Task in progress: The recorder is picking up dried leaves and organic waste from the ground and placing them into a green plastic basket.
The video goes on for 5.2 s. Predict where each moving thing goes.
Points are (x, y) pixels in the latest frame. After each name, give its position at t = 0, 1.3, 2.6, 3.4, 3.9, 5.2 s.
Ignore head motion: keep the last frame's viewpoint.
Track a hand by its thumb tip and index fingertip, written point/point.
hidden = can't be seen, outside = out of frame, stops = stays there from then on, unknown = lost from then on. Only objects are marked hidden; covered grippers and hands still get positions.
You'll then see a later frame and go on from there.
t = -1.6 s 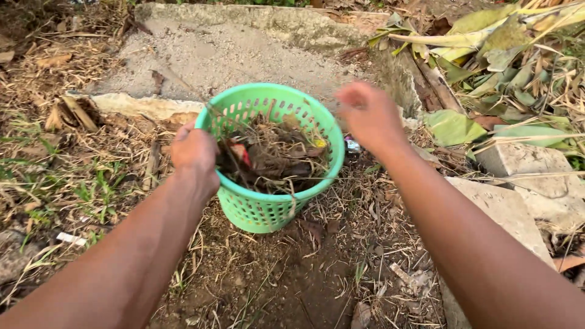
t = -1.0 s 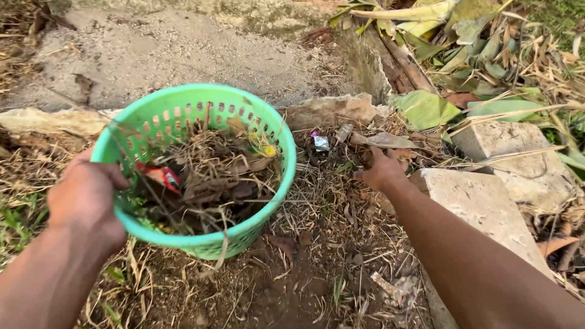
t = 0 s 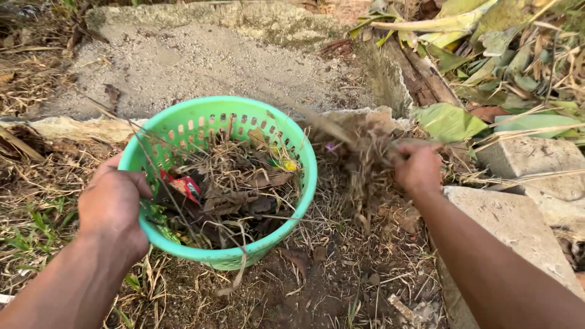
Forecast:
green plastic basket: (219, 181) (224, 193) (223, 193) (224, 197) (229, 193) (220, 202)
clear plastic bag: (327, 126) (375, 95) (290, 97) (257, 220) stops
left hand: (146, 192)/(143, 154) (161, 194)/(132, 139) (163, 184)/(142, 143) (167, 188)/(156, 143) (180, 187)/(168, 141) (162, 179)/(149, 141)
right hand: (392, 160)/(394, 156) (367, 138)/(377, 126) (303, 96)/(300, 84) (349, 105)/(337, 89) (341, 166)/(343, 136) (246, 174)/(240, 167)

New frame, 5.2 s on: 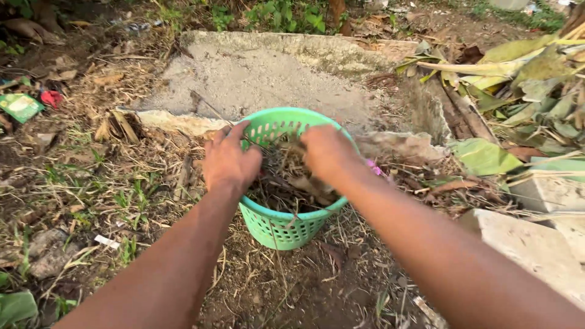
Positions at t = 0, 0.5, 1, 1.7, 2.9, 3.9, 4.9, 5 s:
green plastic basket: (291, 175) (294, 174) (295, 172) (291, 172) (301, 165) (289, 172) (296, 172) (296, 171)
pink wrapper strip: (375, 168) (375, 168) (375, 168) (375, 168) hidden (377, 102) (307, 164) (307, 164)
long dry stalk: (403, 197) (403, 197) (418, 207) (378, 85) hidden (405, 198) stops
left hand: (253, 150)/(245, 121) (252, 149)/(244, 120) (255, 149)/(249, 124) (252, 150)/(247, 124) (266, 135)/(263, 111) (255, 144)/(243, 113) (258, 148)/(241, 108) (258, 148)/(241, 108)
right hand: (313, 156)/(308, 151) (370, 95)/(362, 86) (374, 214)/(372, 189) (413, 121)/(414, 113) (378, 150)/(380, 161) (375, 112)/(380, 107) (365, 226)/(368, 201) (357, 249)/(359, 221)

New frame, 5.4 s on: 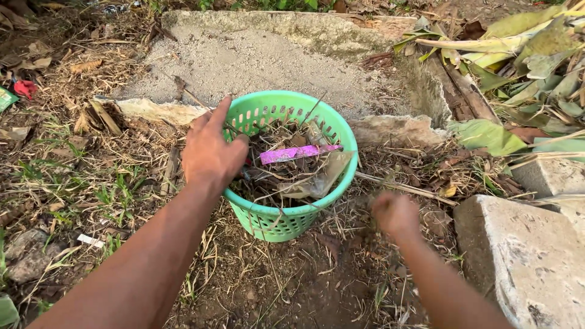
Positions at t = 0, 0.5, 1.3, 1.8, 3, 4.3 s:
left hand: (243, 141)/(224, 97) (239, 143)/(225, 101) (241, 140)/(231, 101) (241, 140)/(233, 101) stops
right hand: (378, 212)/(373, 215) (302, 193)/(283, 192) (408, 265)/(406, 250) (367, 270)/(369, 258) (291, 140)/(283, 120) (441, 169)/(442, 173)

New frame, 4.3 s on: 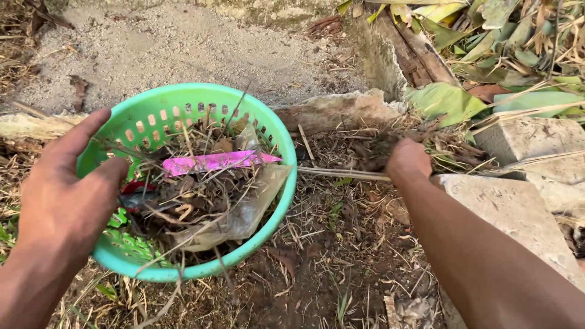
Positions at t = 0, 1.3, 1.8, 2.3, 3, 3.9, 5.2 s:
green plastic basket: (187, 183) (191, 195) (200, 190) (301, 128) outside hidden (531, 273)
clump of dry grass: (443, 146) (198, 137) (207, 135) (300, 61) hidden hidden hidden
left hand: (122, 166)/(102, 112) (113, 164)/(45, 115) (118, 195)/(116, 144) (215, 111)/(211, 68) outside unknown
right hand: (404, 152)/(405, 156) (238, 158)/(207, 152) (233, 170)/(230, 157) (296, 141)/(298, 111) (561, 37)/outside unknown

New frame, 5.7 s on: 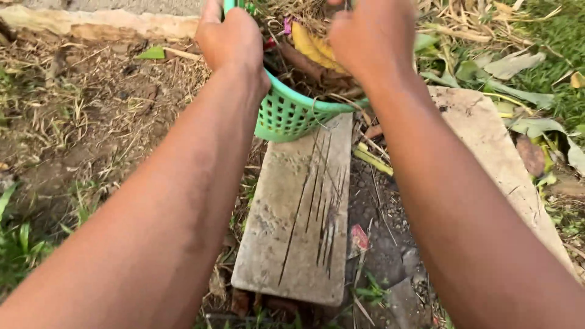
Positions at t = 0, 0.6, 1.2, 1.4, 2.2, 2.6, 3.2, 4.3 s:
green plastic basket: (306, 69) (322, 57) (318, 40) (319, 63) (307, 66) (310, 66) (321, 69) (317, 75)
curled orange-brown leaves: (393, 117) (393, 117) (393, 117) (393, 117) hidden hidden outside outside
left hand: (237, 24)/outside (256, 33)/outside (258, 17)/outside (245, 19)/(229, 1) (235, 33)/outside (244, 30)/outside (267, 28)/outside (285, 34)/outside
right hand: (352, 21)/(355, 7) (369, 166)/(373, 141) (383, 170)/(371, 138) (372, 150)/(382, 121) (375, 124)/(377, 122) (384, 131)/(383, 122) outside (320, 5)/outside

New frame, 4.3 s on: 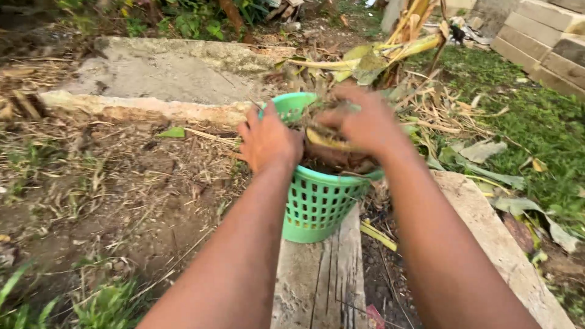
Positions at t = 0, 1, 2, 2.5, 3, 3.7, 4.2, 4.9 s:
green plastic basket: (322, 166) (325, 163) (320, 158) (319, 158) (316, 157) (311, 157) (316, 159) (318, 160)
curled orange-brown leaves: (334, 114) (341, 124) stops
rolled brown leaf: (412, 245) (412, 245) (412, 245) (412, 245) (412, 245) (415, 257) (400, 199) (404, 192)
left hand: (297, 136)/(270, 104) (280, 141)/(270, 111) (279, 137)/(270, 109) (280, 134)/(271, 109) (284, 129)/(269, 107) (271, 129)/(264, 109) (277, 135)/(270, 111) (280, 139)/(273, 111)
right hand: (325, 117)/(337, 93) (360, 209)/(366, 196) (371, 249)/(367, 228) (403, 215)/(408, 216) (366, 110)/(361, 93) (396, 277)/(389, 246) (380, 252)/(387, 224) (385, 240)/(369, 223)

